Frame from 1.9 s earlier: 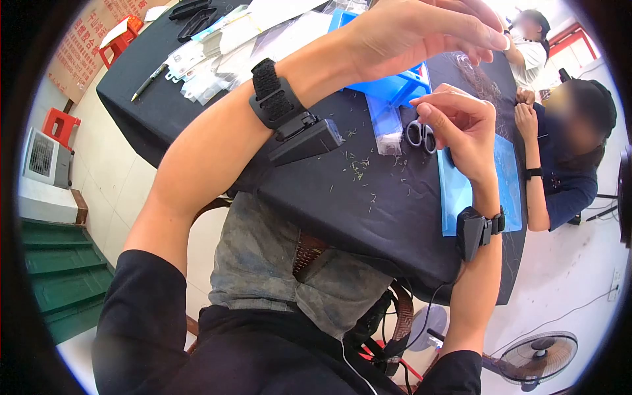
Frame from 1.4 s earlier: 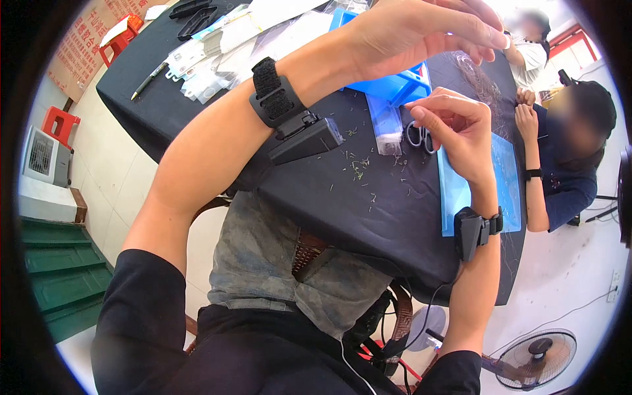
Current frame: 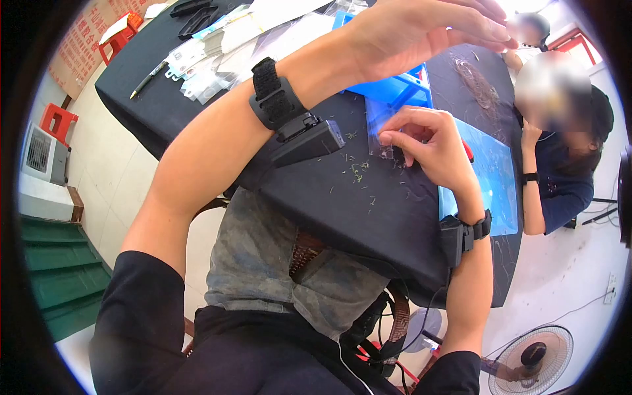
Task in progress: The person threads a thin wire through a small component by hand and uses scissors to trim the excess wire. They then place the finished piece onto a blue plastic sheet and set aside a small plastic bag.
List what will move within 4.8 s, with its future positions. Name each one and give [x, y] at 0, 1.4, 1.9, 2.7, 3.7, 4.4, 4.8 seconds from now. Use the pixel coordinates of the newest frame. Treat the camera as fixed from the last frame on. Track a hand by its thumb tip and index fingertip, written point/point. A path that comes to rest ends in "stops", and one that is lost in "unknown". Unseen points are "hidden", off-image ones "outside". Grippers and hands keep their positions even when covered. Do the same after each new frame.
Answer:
red and black pliers: [464, 149] [464, 149] [464, 149] [464, 149] [480, 131] [510, 111] [505, 113]
thin wire with small metal component: [380, 136] [440, 112] [454, 105] [461, 99] [490, 78] [496, 80] [495, 91]
left hand: [504, 31]/[516, 20] [520, 28]/[516, 36] [455, 99]/[457, 90] [455, 97]/[453, 90] [485, 80]/[479, 79] [488, 82]/[486, 79] [491, 93]/[489, 87]
right hand: [387, 137]/[386, 136] [444, 112]/[441, 111] [456, 112]/[450, 114] [471, 106]/[464, 115] [471, 119]/[473, 126] [471, 92]/[477, 108] [465, 94]/[476, 107]

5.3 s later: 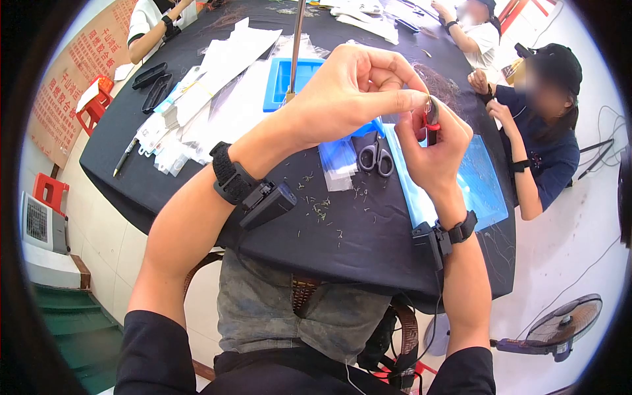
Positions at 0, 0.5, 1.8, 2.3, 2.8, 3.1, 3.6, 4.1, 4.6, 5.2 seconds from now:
red and black pliers: [432, 125] [429, 121] [425, 116] [424, 118] [434, 114] [459, 111] [459, 120] [454, 120] [454, 140] [451, 142]
thin wire with small metal component: [430, 100] [428, 95] [428, 91] [427, 90] [426, 85] [425, 87] [423, 92] [430, 93] [454, 129] [454, 126]
left hand: [419, 104]/[419, 99] [416, 101]/[417, 98] [414, 97]/[417, 93] [413, 95]/[416, 91] [416, 90]/[418, 86] [416, 92]/[419, 90] [417, 94]/[419, 95] [417, 91]/[425, 97] [442, 123]/[456, 136] [445, 123]/[455, 137]
right hand: [401, 111]/[416, 121] [397, 112]/[415, 131] [395, 118]/[402, 132] [393, 115]/[405, 136] [399, 107]/[405, 120] [429, 92]/[422, 85] [425, 94]/[423, 88] [419, 101]/[427, 111] [416, 109]/[439, 126] [419, 110]/[439, 133]

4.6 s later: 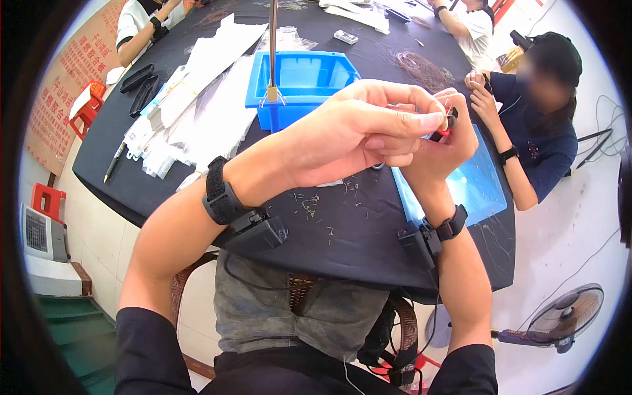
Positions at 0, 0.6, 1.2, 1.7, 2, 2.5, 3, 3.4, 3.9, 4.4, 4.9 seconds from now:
red and black pliers: [443, 129] [441, 133] [446, 120] [439, 116] [445, 111] [440, 101] [424, 121] [425, 129] [424, 128] [433, 115] [432, 111]
thin wire with small metal component: [445, 118] [446, 114] [442, 104] [431, 93] [422, 86] [396, 57] [408, 69] [416, 77] [417, 77] [423, 79] [429, 86]
left hand: [432, 111]/[448, 125] [435, 111]/[446, 127] [430, 107]/[430, 105] [423, 93]/[425, 96] [412, 77]/[421, 88] [388, 46]/[398, 59] [396, 55]/[413, 70] [404, 68]/[425, 82] [405, 69]/[423, 80] [416, 75]/[419, 83] [419, 91]/[419, 89]
right hand: [404, 98]/[430, 115] [407, 98]/[430, 123] [423, 95]/[434, 99] [420, 93]/[432, 104] [414, 92]/[426, 105] [402, 92]/[401, 89] [398, 101]/[418, 112] [395, 103]/[420, 116] [394, 104]/[419, 115] [395, 103]/[416, 122] [403, 98]/[420, 120]

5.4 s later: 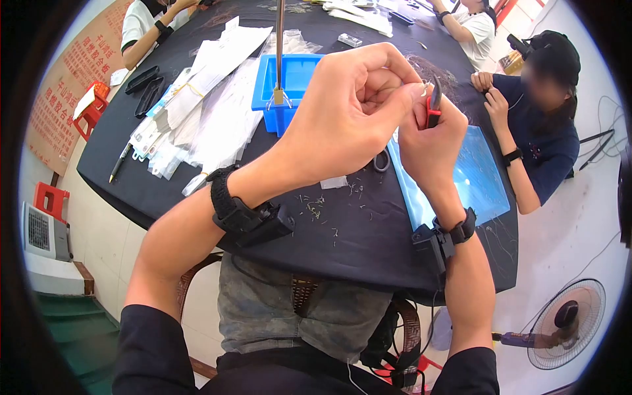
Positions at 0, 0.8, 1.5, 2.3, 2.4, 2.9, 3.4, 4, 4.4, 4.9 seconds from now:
red and black pliers: [433, 111] [437, 110] [457, 104] [454, 103] [451, 103] [434, 95] [428, 91] [423, 92] [419, 93] [424, 94]
thin wire with small metal component: [427, 88] [421, 82] [415, 80] [415, 84] [415, 85] [415, 82] [410, 73] [410, 75] stops
left hand: [418, 95]/[417, 93] [411, 89]/[411, 83] [407, 83]/[407, 83] [409, 90]/[407, 87] [409, 90]/[407, 87] [407, 90]/[404, 87] [399, 75]/[402, 78] [404, 76]/[411, 91] [400, 75]/[409, 101] [402, 76]/[404, 97]
right hand: [409, 103]/[422, 119] [409, 99]/[421, 110] [421, 85]/[420, 80] [420, 85]/[423, 81] [420, 84]/[422, 82] [418, 81]/[414, 83] [420, 80]/[412, 80] [417, 80]/[408, 83] [413, 81]/[406, 85] [412, 84]/[408, 87]

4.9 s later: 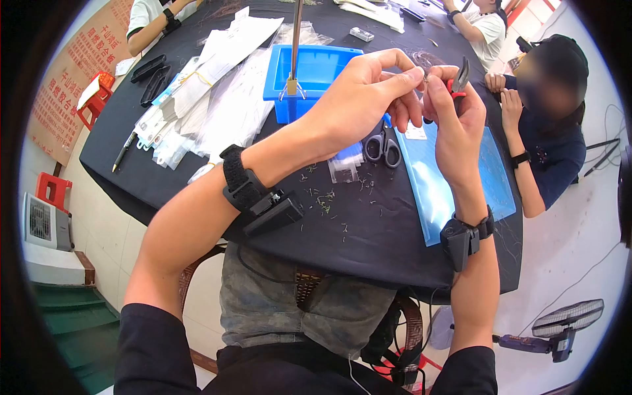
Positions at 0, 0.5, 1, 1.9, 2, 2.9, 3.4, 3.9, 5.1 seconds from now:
red and black pliers: [455, 93] [453, 92] [458, 95] [412, 149] stops
black scissors: [382, 143] [382, 143] [382, 143] [382, 143] [382, 143] [415, 142] [427, 75] [428, 85] [415, 73]
thin wire with small metal component: [427, 75] [425, 78] [421, 83] [405, 69] [404, 67] [399, 61] [404, 57] [412, 48] [399, 43]
left hand: [421, 73]/[422, 93] [425, 73]/[421, 88] [424, 73]/[419, 88] [408, 62]/[406, 72] [404, 58]/[405, 67] [399, 54]/[400, 64] [402, 47]/[406, 62] [407, 40]/[411, 61] [394, 35]/[399, 54]
right hand: [429, 81]/[425, 84] [431, 81]/[426, 82] [446, 79]/[438, 78] [406, 127]/[427, 116] [394, 133]/[418, 129] [410, 144]/[422, 129] [440, 90]/[420, 61] [441, 144]/[413, 73] [422, 97]/[429, 38]

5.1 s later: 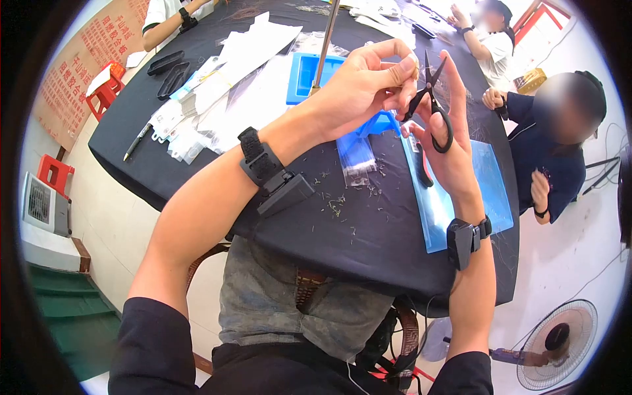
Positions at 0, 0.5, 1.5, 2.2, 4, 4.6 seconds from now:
black scissors: [430, 93] [428, 106] [425, 109] [425, 107] stops
left hand: [413, 58]/[416, 75] [420, 65]/[420, 79] [426, 69]/[424, 81] [425, 67]/[423, 80] stops
right hand: [434, 115]/[442, 61] [407, 137]/[423, 82] [404, 130]/[423, 94] [403, 130]/[423, 95] [400, 126]/[419, 94] [401, 123]/[422, 94]

